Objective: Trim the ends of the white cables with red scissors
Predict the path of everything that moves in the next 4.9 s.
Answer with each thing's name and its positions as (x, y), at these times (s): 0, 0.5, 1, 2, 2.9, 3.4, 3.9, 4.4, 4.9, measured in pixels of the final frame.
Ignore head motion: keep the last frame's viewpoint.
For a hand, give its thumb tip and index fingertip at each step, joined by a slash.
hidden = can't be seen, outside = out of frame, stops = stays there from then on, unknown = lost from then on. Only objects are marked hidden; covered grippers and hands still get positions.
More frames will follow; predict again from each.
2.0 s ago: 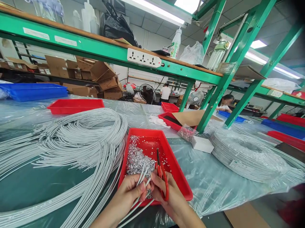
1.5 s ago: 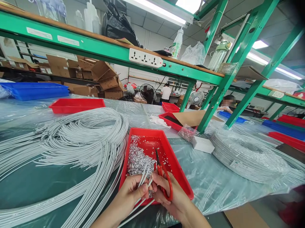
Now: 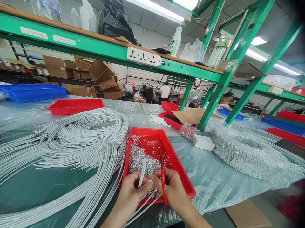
red-handled scissors: (163, 175) (165, 171) (166, 172) (166, 176) (163, 180) (164, 202) (166, 202) (165, 196) (165, 198)
left hand: (153, 181)/(149, 186) (153, 180)/(148, 182) (154, 181)/(152, 192) (156, 187)/(154, 191) (153, 182)/(148, 186) (154, 184)/(149, 189) (155, 184)/(148, 189) (151, 182)/(146, 187) (154, 188)/(147, 192)
right hand: (147, 182)/(152, 183) (151, 173)/(151, 181) (150, 177)/(154, 188) (156, 175)/(158, 192) (156, 184)/(154, 171) outside/(164, 190) (172, 223)/(164, 193) (166, 218)/(164, 182) (170, 201)/(167, 178)

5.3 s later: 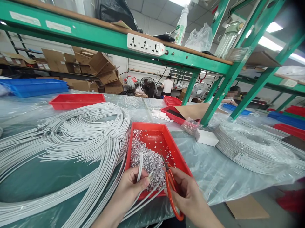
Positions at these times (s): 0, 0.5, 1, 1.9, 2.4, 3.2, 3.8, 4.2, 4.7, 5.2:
red-handled scissors: (170, 181) (165, 176) (165, 174) (159, 172) (161, 175) (173, 172) (173, 172) (174, 173) (174, 174) (177, 175)
small bunch of white cables: (140, 186) (143, 187) (141, 187) (142, 184) (142, 187) (145, 178) (149, 177) (150, 182) (151, 188) (149, 190)
left hand: (153, 177)/(147, 181) (154, 176)/(150, 194) (155, 175)/(152, 187) (150, 169)/(150, 181) (156, 177)/(156, 182) (156, 161)/(160, 165) (161, 168)/(157, 171) (159, 170)/(159, 184) (164, 185)/(163, 192) (164, 184)/(160, 189)
right hand: (162, 190)/(160, 174) (150, 180)/(147, 178) (149, 176)/(161, 181) (150, 171)/(155, 173) (164, 178)/(168, 182) (171, 178)/(167, 159) unknown

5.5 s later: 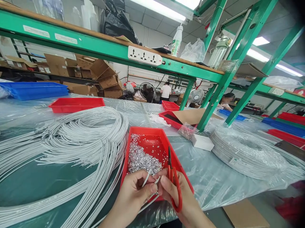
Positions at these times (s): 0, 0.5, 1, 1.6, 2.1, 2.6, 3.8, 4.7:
red-handled scissors: (172, 176) (169, 175) (169, 171) (173, 165) (172, 187) (178, 195) (176, 178) (177, 177)
small bunch of white cables: (145, 189) (149, 190) (146, 180) (148, 179) (150, 183) (153, 194) (157, 193) (156, 192)
left hand: (159, 183)/(151, 188) (161, 186)/(158, 194) (154, 167)/(152, 166) (155, 168)/(153, 172) (157, 175)/(157, 180) (160, 180)/(158, 198) (159, 184)/(156, 203) (163, 183)/(159, 193)
right hand: (159, 176)/(156, 185) (155, 174)/(155, 174) (170, 175)/(164, 160) (169, 173)/(164, 157) (175, 196)/(163, 182) (187, 205)/(171, 189) (167, 175)/(170, 191) (166, 174)/(170, 188)

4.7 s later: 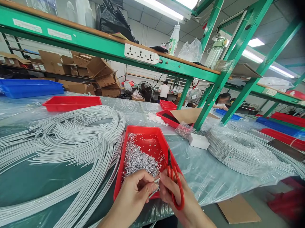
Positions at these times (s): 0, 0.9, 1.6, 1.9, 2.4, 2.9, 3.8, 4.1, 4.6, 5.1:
red-handled scissors: (172, 175) (174, 182) (165, 172) (168, 178) (170, 151) (176, 164) (168, 179) (173, 182) (174, 185) (173, 186)
small bunch of white cables: (151, 190) (150, 189) (149, 191) (148, 193) (143, 188) (145, 191) (148, 191) (148, 192) (150, 194) (149, 196)
left hand: (158, 181)/(154, 191) (158, 178)/(153, 196) (157, 183)/(154, 198) (155, 180)/(154, 197) (145, 181)/(149, 173) (151, 176)/(152, 172) (156, 190)/(155, 197) (156, 190)/(155, 198) (157, 192)/(158, 201) (156, 194)/(158, 204)
right hand: (161, 172)/(164, 186) (153, 190)/(155, 185) (157, 173)/(159, 190) (150, 177)/(157, 185) (163, 154)/(163, 153) (167, 172)/(167, 154) (165, 185)/(159, 173) (164, 193)/(162, 176) (159, 199)/(162, 177) (164, 204)/(161, 181)

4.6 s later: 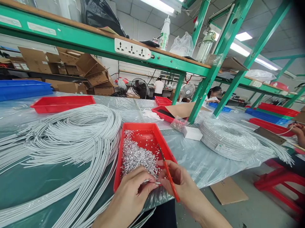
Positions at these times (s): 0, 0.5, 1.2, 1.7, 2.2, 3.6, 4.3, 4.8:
red-handled scissors: (168, 172) (167, 173) (173, 179) (174, 185) (176, 190) hidden hidden (157, 187)
small bunch of white cables: (148, 184) (147, 185) (142, 187) (138, 188) (139, 187) (129, 207) stops
small bunch of white cables: hidden hidden hidden hidden hidden (102, 194) (130, 169) (132, 170)
left hand: (153, 180)/(154, 187) (153, 182)/(155, 190) (154, 187)/(155, 196) (150, 185)/(154, 196) (150, 184)/(152, 194) (94, 198)/(96, 199) (136, 167)/(139, 170) (142, 174)/(140, 176)
right hand: (156, 185)/(158, 167) (159, 188)/(157, 170) (169, 210)/(159, 178) unknown

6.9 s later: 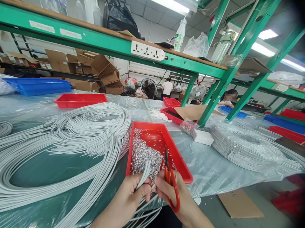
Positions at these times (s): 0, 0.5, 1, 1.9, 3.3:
small bunch of white cables: (143, 178) (141, 177) (143, 177) (146, 163) hidden
left hand: (153, 181)/(149, 202) (150, 178)/(149, 190) (155, 180)/(149, 198) (154, 161)/(155, 162) unknown
right hand: (153, 180)/(157, 189) (151, 180)/(151, 182) (150, 181)/(152, 184) (170, 186)/(165, 164) unknown

